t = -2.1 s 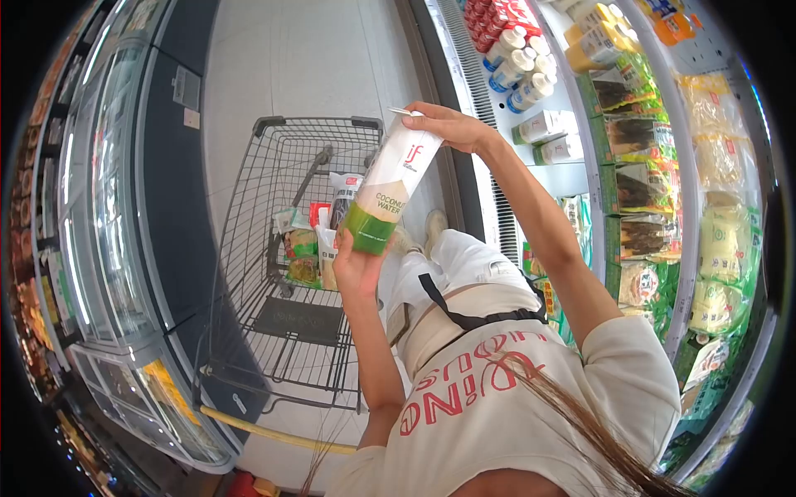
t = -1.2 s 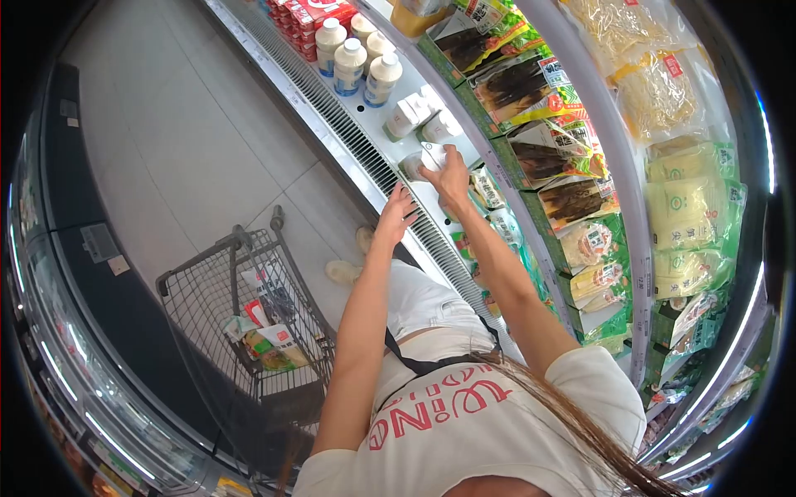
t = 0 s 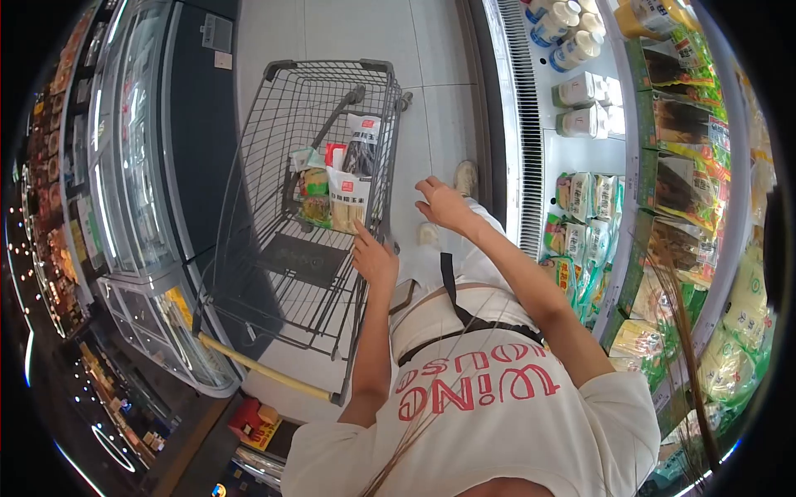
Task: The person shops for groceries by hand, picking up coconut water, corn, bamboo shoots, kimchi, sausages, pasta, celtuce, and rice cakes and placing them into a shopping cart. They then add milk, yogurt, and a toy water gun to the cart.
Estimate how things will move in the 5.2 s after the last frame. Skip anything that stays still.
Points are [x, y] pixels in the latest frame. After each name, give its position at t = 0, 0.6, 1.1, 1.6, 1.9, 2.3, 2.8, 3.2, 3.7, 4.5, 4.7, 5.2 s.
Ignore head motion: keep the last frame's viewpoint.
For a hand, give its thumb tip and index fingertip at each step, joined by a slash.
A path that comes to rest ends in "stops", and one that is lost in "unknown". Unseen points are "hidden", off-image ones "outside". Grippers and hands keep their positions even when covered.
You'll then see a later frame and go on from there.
wire shopping cart with yellow handle: [311, 217] [301, 252] [320, 275] [321, 296] [315, 296] [316, 270] [317, 246] stops
green and white pickled cabbage pouch: [311, 175] [311, 175] [311, 175] [311, 175] [311, 175] [331, 191] [332, 195] [324, 222] [353, 265] [543, 249] [586, 211] [596, 175]
left hand: [385, 243]/[355, 223] [364, 276]/[361, 266] [377, 323]/[373, 313] [376, 351]/[373, 343] [342, 313]/[344, 308] [329, 230]/[330, 228] [329, 227]/[331, 227] [315, 255]/[313, 263] [327, 315]/[325, 313] [523, 268]/[532, 235] [567, 237]/[574, 207] [576, 232]/[581, 213]
right hand: [416, 204]/[417, 188] [357, 264]/[362, 253] [375, 325]/[376, 314] [377, 349]/[375, 340] [374, 350]/[376, 341] [364, 333]/[371, 323] [347, 274]/[350, 268] [339, 267]/[346, 259] [363, 300]/[360, 282] [557, 269]/[561, 269] [595, 223]/[598, 224] [600, 201]/[601, 201]

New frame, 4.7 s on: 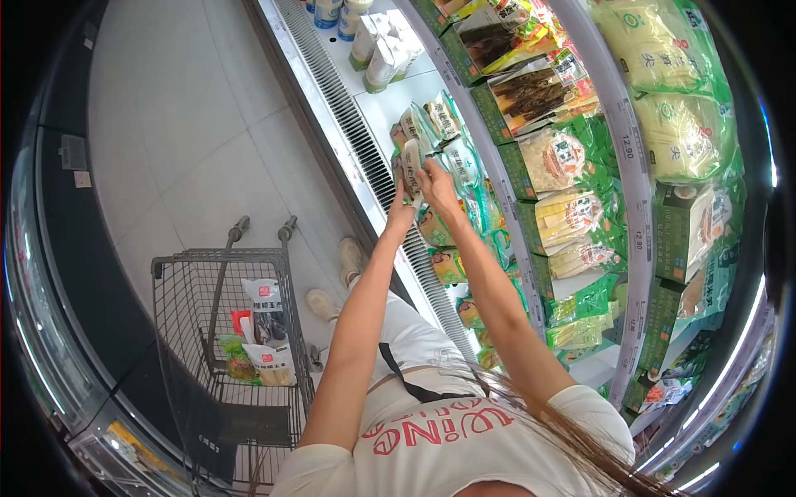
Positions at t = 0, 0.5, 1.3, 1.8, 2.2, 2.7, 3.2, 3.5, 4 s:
wire shopping cart with yellow handle: [234, 367] [234, 367] [252, 395] [254, 405] [270, 415] [290, 428] [296, 440] [266, 403] [266, 403]
green and white pickled cabbage pouch: [412, 171] [405, 137] [418, 179] stops
bright green pickled vegetable pouch: [239, 358] [239, 358] [239, 358] [239, 358] [239, 358] [239, 358] [239, 358] [259, 368] [258, 361]
left hand: [414, 209]/[401, 179] [424, 198]/[419, 180] [308, 407]/[300, 397] [324, 416]/[320, 407] [349, 445]/[342, 439] [360, 453]/[354, 447] [351, 459]/[348, 453] [278, 409]/[268, 404] [270, 394]/[257, 392]
right hand: [420, 172]/[426, 170] [427, 153]/[430, 153] [290, 400]/[295, 388] [314, 419]/[317, 408] [352, 436]/[346, 429] [363, 447]/[363, 443] [366, 453]/[366, 447] [324, 445]/[320, 437] [263, 379]/[265, 369]

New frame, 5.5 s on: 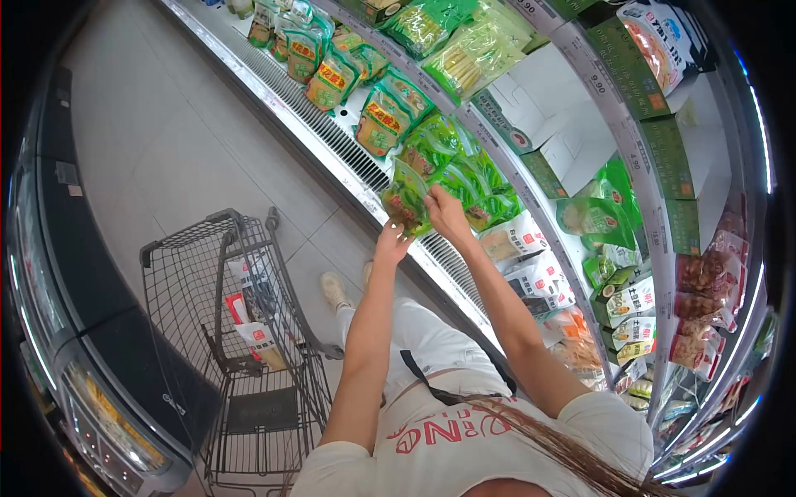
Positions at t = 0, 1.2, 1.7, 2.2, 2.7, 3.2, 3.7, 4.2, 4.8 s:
wire shopping cart with yellow handle: [236, 348] [247, 378] [254, 370] [296, 411] [342, 451] [351, 455] [334, 427] stops
bright green pickled vegetable pouch: [409, 201] [449, 198] stops
pack of white corn: [261, 344] [261, 344] [261, 344] [261, 344] [261, 344] [351, 384] [357, 378] [340, 402] [434, 341]
left hand: [403, 225]/[398, 212] [310, 387]/[302, 389] [333, 413]/[322, 406] [381, 442]/[370, 437] [422, 462]/[416, 457] [426, 468]/[421, 463] [380, 449]/[380, 440] [342, 436]/[348, 425] [425, 411]/[425, 394]
right hand: [427, 197]/[431, 197] [313, 389]/[294, 384] [328, 415]/[323, 407] [385, 445]/[373, 439] [428, 458]/[418, 457] [397, 440]/[393, 432] [374, 402]/[377, 394] [363, 454]/[357, 450] [513, 364]/[503, 363]

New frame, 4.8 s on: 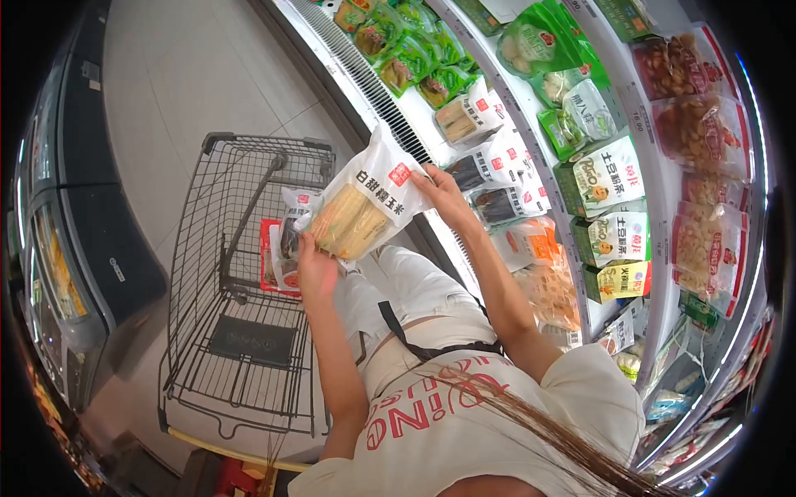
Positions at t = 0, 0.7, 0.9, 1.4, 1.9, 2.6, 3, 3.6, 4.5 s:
pack of white corn: [367, 201] [453, 132] [459, 126] stops
pack of black corn: [296, 224] [296, 224] [296, 224] [296, 224] [297, 225] [293, 233] [270, 262] [358, 245] [499, 208]
left hand: [309, 230]/[318, 215] [463, 144]/[451, 135] [458, 163]/[452, 155] [282, 259]/[282, 250] [302, 251]/[302, 252] [283, 255]/[284, 250] [275, 298]/[271, 285] [342, 252]/[347, 226] [500, 234]/[487, 215]
right hand: [414, 174]/[408, 180] [485, 131]/[488, 131] [480, 136]/[490, 127] [310, 211]/[304, 204] [292, 250]/[295, 242] [296, 193]/[311, 194] [261, 227]/[273, 231] [405, 281]/[414, 281] [516, 210]/[515, 208]

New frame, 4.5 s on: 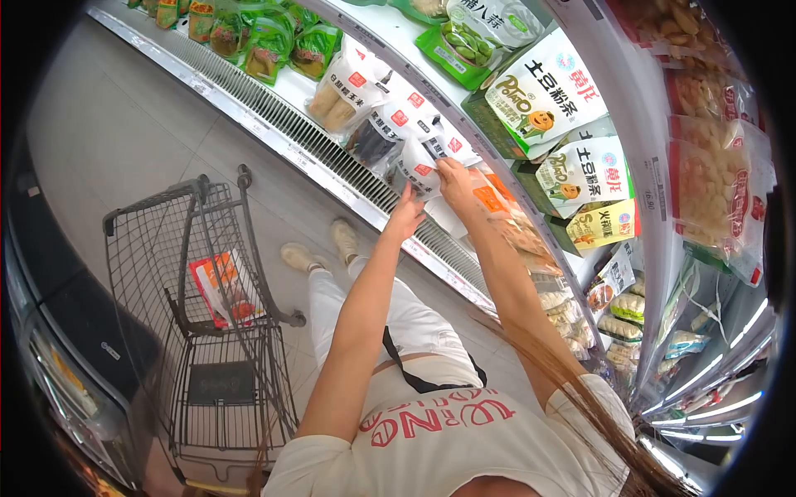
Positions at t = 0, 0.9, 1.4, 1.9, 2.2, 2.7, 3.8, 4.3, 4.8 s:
orange and white rice cake pack: [229, 287] [229, 287] [232, 289] [239, 283] [226, 298] [198, 305] [466, 204] [470, 212] [474, 216]
left hand: [424, 204]/[407, 182] [212, 339]/[209, 327] [244, 325]/[246, 322] [243, 315]/[245, 314] [236, 323]/[233, 317] [197, 365]/[180, 352] [451, 235]/[437, 216] [363, 297]/[345, 279] [257, 365]/[255, 360]
right hand: [436, 170]/[435, 167] [219, 313]/[211, 304] [224, 280]/[223, 270] [221, 268]/[222, 258] [194, 298]/[197, 293] [188, 298]/[195, 297] [494, 226]/[490, 220] [465, 245]/[473, 232] [352, 369]/[351, 365]

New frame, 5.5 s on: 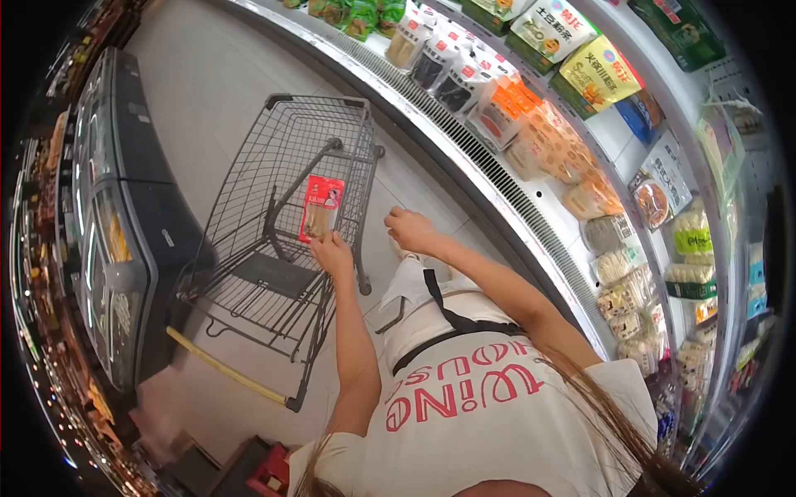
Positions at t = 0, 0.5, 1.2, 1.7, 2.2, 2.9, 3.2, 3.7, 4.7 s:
wire shopping cart with yellow handle: [289, 242] [315, 271] [292, 274] [322, 270] [401, 321] [444, 376] [449, 389] [470, 420] [478, 442]
left hand: [334, 234]/[330, 232] [374, 295]/[367, 293] [287, 420]/[285, 419] [360, 427]/[348, 427] [498, 438]/[485, 427] [522, 467]/[513, 464] [508, 477]/[502, 477] outside outside
right hand: [393, 234]/[391, 227] [380, 266]/[375, 249] [329, 427]/[320, 404] [386, 442]/[382, 436] [499, 428]/[505, 424] [533, 468]/[538, 464] [536, 488]/[540, 481] outside [539, 457]/[541, 446]

